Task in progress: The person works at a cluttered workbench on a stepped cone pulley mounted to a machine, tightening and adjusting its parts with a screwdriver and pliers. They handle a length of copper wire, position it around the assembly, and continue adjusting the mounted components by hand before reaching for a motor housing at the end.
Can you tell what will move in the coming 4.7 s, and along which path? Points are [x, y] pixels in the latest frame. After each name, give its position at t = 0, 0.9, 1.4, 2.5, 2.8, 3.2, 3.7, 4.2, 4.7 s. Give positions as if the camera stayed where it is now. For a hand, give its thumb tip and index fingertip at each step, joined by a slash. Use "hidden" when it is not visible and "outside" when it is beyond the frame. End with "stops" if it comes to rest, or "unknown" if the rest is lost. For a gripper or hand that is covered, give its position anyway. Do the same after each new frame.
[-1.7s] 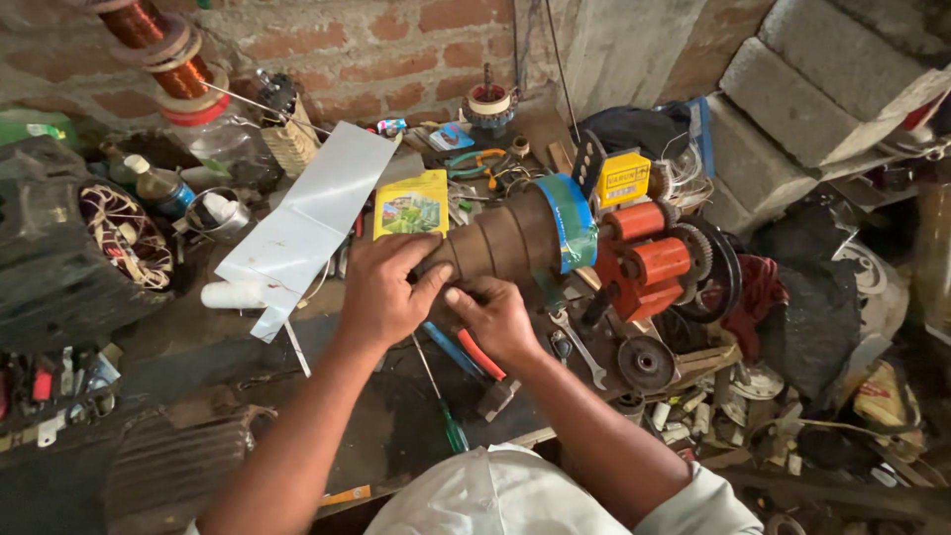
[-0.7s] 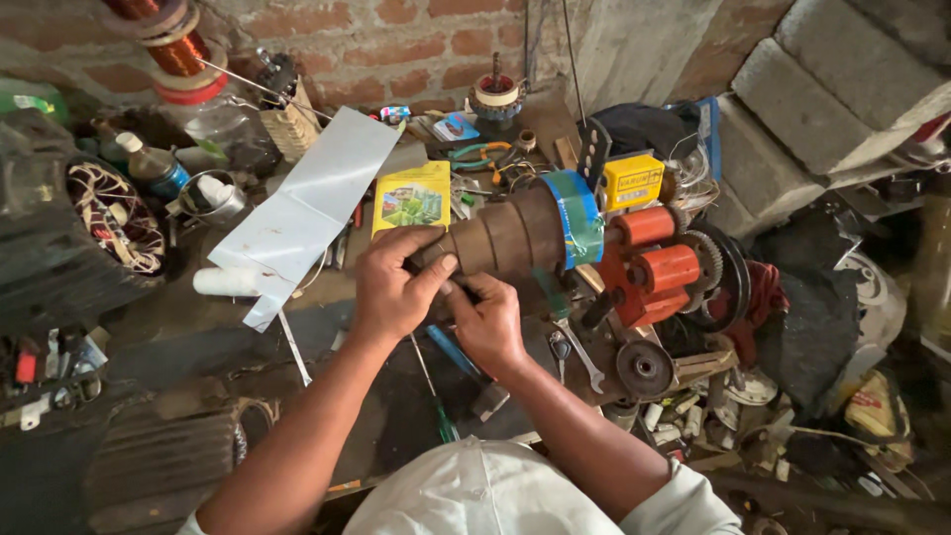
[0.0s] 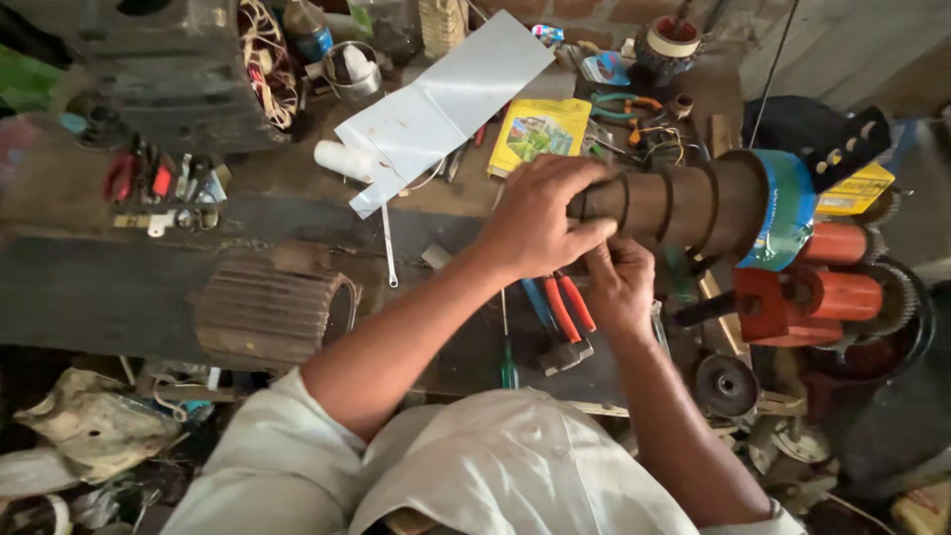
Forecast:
length of thin copper wire: hidden hidden hidden [485, 306] [489, 310] [470, 313] [416, 246] [466, 270] [640, 334]
left hand: [605, 225]/[597, 163] [308, 268]/[269, 237] [312, 269]/[280, 241] [316, 272]/[282, 241] [317, 269]/[282, 238] [428, 291]/[437, 302] [329, 108]/[359, 145] [348, 99]/[416, 141] [601, 331]/[608, 364]
right hand: [588, 237]/[576, 254] [448, 254]/[456, 236] [493, 270]/[503, 265] [516, 313]/[522, 309] [516, 331]/[529, 323] [516, 314]/[527, 307] [513, 376]/[516, 367] [548, 371]/[556, 351] [698, 366]/[705, 311]

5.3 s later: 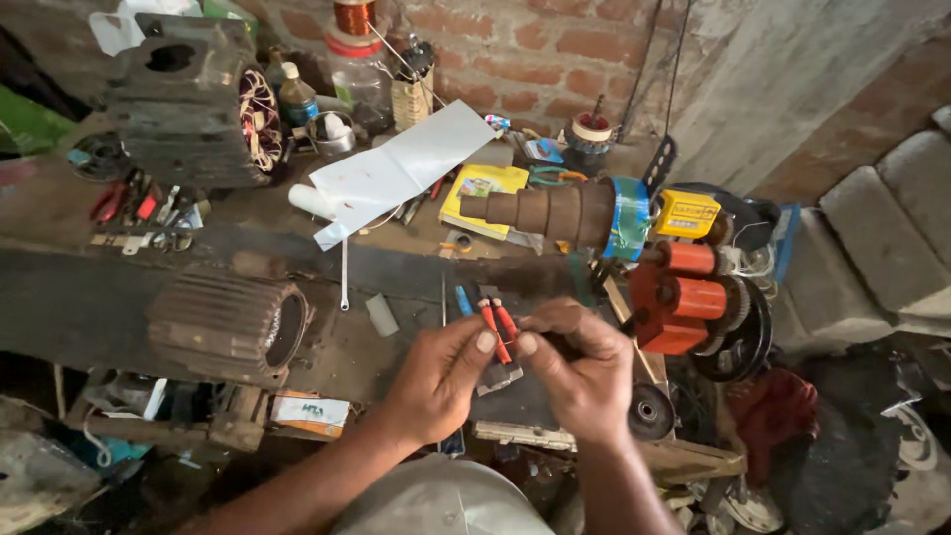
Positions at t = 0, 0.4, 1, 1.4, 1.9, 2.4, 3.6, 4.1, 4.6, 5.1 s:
length of thin copper wire: [507, 342] [506, 353] [549, 355] [605, 321] [617, 301] [593, 285] [388, 346] [389, 317] [430, 257] [456, 264]
left hand: [492, 333]/[517, 336] [498, 360]/[514, 366] [526, 366]/[505, 395] [504, 348]/[508, 369] [473, 357]/[483, 380] [459, 355]/[472, 374] [376, 311]/[390, 313] [372, 277]/[388, 291] [354, 240]/[361, 267] [396, 214]/[406, 237]
right hand: [523, 338]/[528, 327] [513, 360]/[519, 353] [590, 326]/[575, 326] [803, 249]/[783, 260] [838, 210]/[815, 226] [793, 205]/[767, 207] [392, 388]/[381, 377] [391, 315]/[387, 308] [527, 226]/[535, 236] [569, 298]/[575, 300]

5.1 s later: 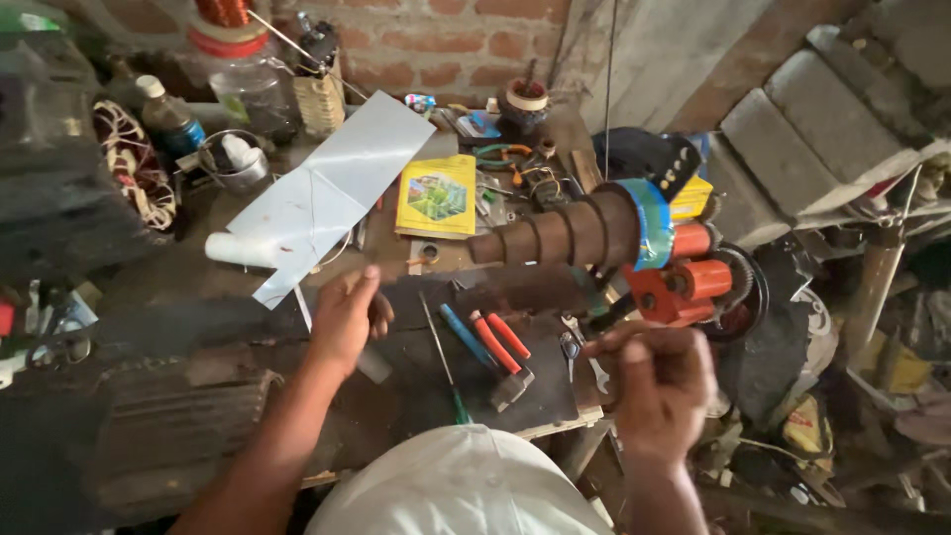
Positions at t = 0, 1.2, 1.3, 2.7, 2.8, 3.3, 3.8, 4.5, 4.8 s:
stepped wooden cone with blue-green tape: [580, 235] [580, 235] [580, 235] [585, 225] [587, 226] [586, 215] [585, 213] [579, 204] [579, 203]
length of thin copper wire: [475, 312] [513, 300] [517, 295] [542, 247] [542, 247] [543, 228] [545, 227] [546, 233] [551, 271]
left hand: [375, 262]/[387, 279] [479, 205]/[476, 209] [494, 196]/[490, 201] [534, 269]/[547, 211] [541, 266]/[545, 211] [549, 245]/[537, 209] [546, 241]/[536, 205] [540, 232]/[521, 201] [539, 231]/[520, 201]
right hand: [633, 338]/[637, 338] [562, 401]/[569, 406] [570, 399]/[575, 402] [537, 268]/[538, 272] [536, 266]/[536, 270] [525, 269]/[526, 260] [531, 260]/[541, 249] [553, 269]/[560, 260] [562, 354]/[557, 345]

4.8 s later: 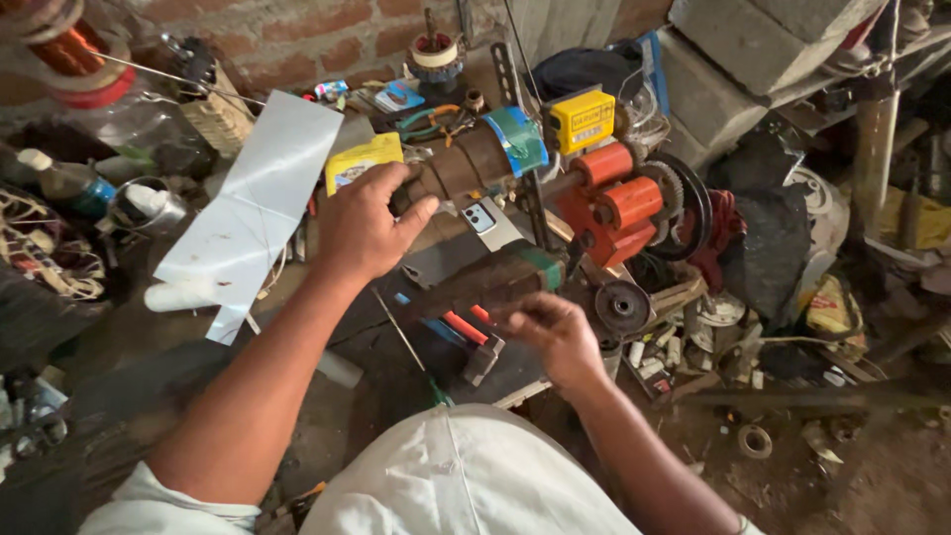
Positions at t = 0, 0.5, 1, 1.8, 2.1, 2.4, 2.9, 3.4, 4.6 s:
length of thin copper wire: [470, 238] [479, 270] [459, 225] [448, 197] [449, 195] [447, 192] [446, 192] [447, 196] [452, 221]
left hand: [435, 202]/[409, 175] [437, 207]/[412, 178] [436, 201]/[412, 175] [442, 214]/[422, 182] [441, 213]/[423, 181] [438, 213]/[421, 181] [438, 212]/[419, 182] [438, 255]/[421, 176] [442, 215]/[415, 181]
right hand: [511, 317]/[504, 310] [524, 377]/[523, 374] [497, 284]/[503, 275] [446, 237]/[445, 229] [441, 240]/[445, 224] [449, 229]/[461, 207] [451, 225]/[462, 204] [449, 219]/[454, 197] [475, 338]/[476, 317]

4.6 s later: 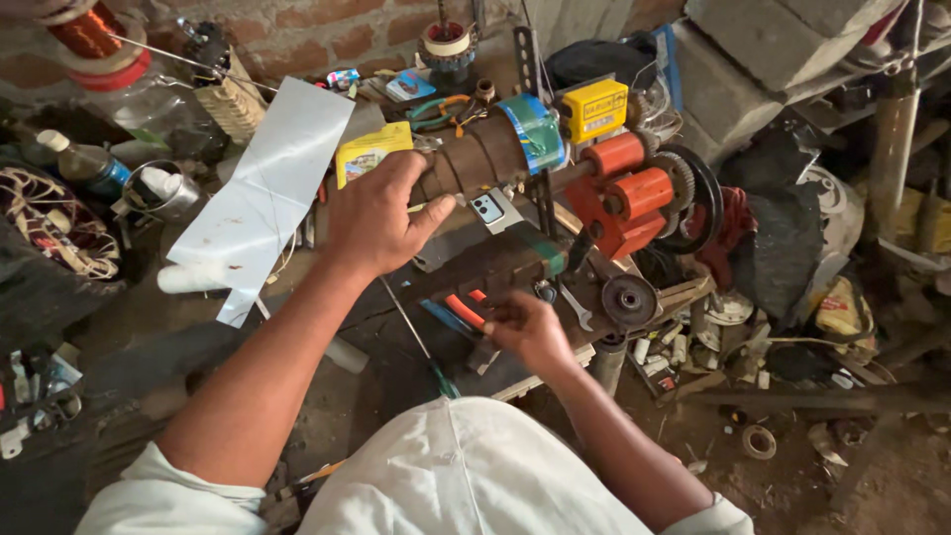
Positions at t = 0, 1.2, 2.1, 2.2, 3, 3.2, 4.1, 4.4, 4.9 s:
stepped wooden cone with blue-green tape: [483, 155] [478, 148] [485, 152] [484, 151] [477, 176] stops
length of thin copper wire: [461, 208] [458, 188] [451, 179] [450, 178] [363, 254] [273, 314] [269, 245] [251, 245] [212, 245]
left hand: [451, 200]/[425, 166] [445, 192]/[419, 162] [437, 182]/[429, 163] [437, 181]/[428, 165] [341, 216]/[314, 185] [231, 304]/[230, 309] [302, 293]/[286, 288] [314, 307]/[297, 307] [235, 304]/[233, 297]
right hand: [480, 326]/[483, 306] [481, 263]/[483, 257] [455, 217]/[456, 213] [455, 216]/[456, 212] [405, 321]/[406, 312] [374, 352]/[374, 343] [397, 325]/[389, 293] [452, 377]/[452, 340] [444, 368]/[445, 334]

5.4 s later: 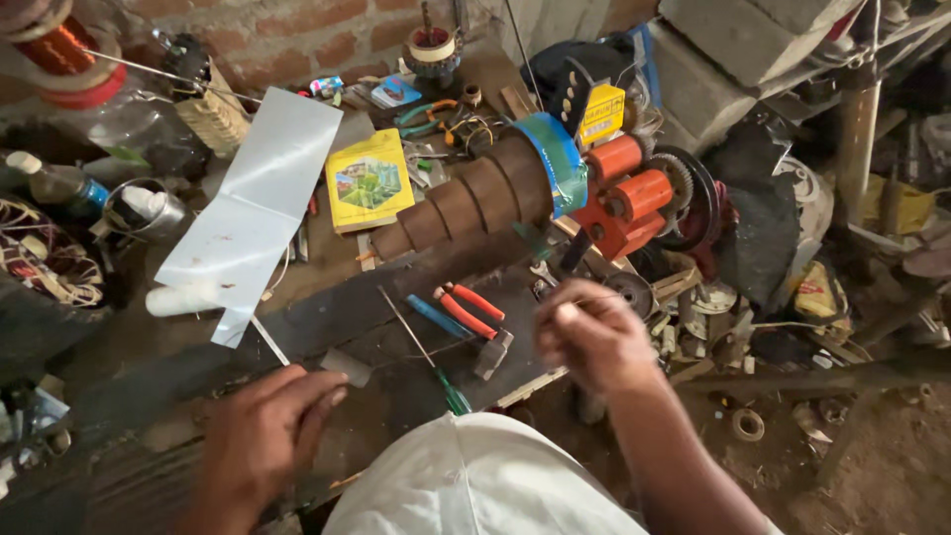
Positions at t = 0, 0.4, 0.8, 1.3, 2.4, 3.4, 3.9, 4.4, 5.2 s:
stepped wooden cone with blue-green tape: [487, 195] [487, 195] [487, 195] [487, 195] [521, 186] [538, 168] [538, 168] [551, 168] [547, 163]
length of thin copper wire: [446, 348] [439, 344] [444, 271] [485, 225] [500, 207] [506, 211] [522, 195] [510, 198] hidden
left hand: [333, 399]/[334, 381] [299, 361]/[294, 362] [362, 203]/[355, 202] [426, 127]/[419, 129] [479, 219]/[488, 201] [494, 171]/[484, 155] [519, 123]/[501, 124] [506, 194]/[519, 161] [497, 193]/[510, 158]
right hand: [561, 310]/[547, 311] [577, 335]/[564, 329] [531, 334]/[530, 325] [533, 317]/[533, 306] [489, 244]/[492, 241] [522, 269]/[519, 259] [520, 259]/[524, 258] [506, 226]/[508, 226] [512, 219]/[513, 218]

